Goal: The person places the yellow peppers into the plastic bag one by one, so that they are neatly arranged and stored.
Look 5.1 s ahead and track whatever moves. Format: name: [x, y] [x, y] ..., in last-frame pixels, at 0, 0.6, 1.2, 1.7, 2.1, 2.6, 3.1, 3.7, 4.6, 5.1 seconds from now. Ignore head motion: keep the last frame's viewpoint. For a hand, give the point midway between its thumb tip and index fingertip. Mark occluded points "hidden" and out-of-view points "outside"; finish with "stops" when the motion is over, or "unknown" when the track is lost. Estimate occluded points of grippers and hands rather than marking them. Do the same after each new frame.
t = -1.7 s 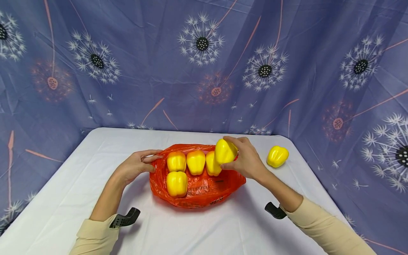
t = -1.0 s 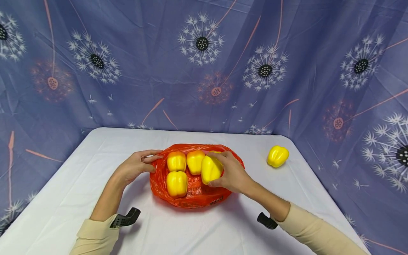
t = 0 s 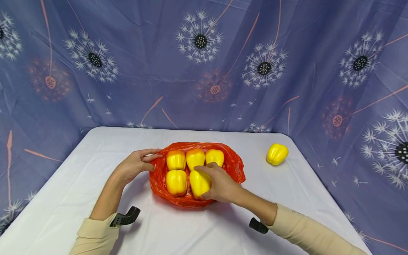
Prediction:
right hand: [197, 184] [194, 185] [194, 185] [194, 185] [195, 184] [195, 184] [196, 179] [215, 161] [259, 144] [272, 145]

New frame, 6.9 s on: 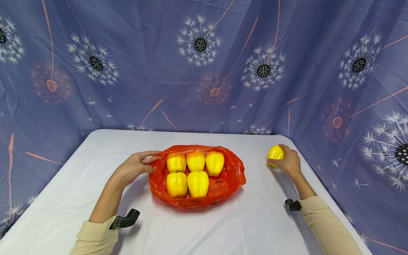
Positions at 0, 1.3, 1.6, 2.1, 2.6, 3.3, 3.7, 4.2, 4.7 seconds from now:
yellow bell pepper: [276, 156] [268, 149] [262, 146] [248, 146] [231, 157] [220, 171] [219, 176] [220, 179] [220, 183]
right hand: [277, 153] [268, 147] [261, 145] [247, 146] [228, 158] [218, 172] [216, 177] [217, 182] [217, 185]

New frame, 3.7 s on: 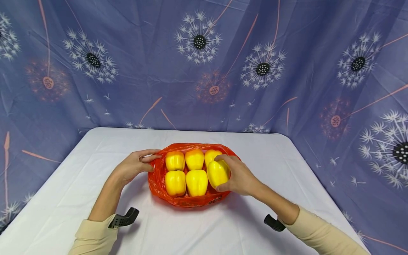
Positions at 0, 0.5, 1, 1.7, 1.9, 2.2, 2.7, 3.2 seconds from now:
yellow bell pepper: [218, 174] [219, 178] [219, 181] stops
right hand: [215, 176] [216, 180] [216, 184] [215, 184] stops

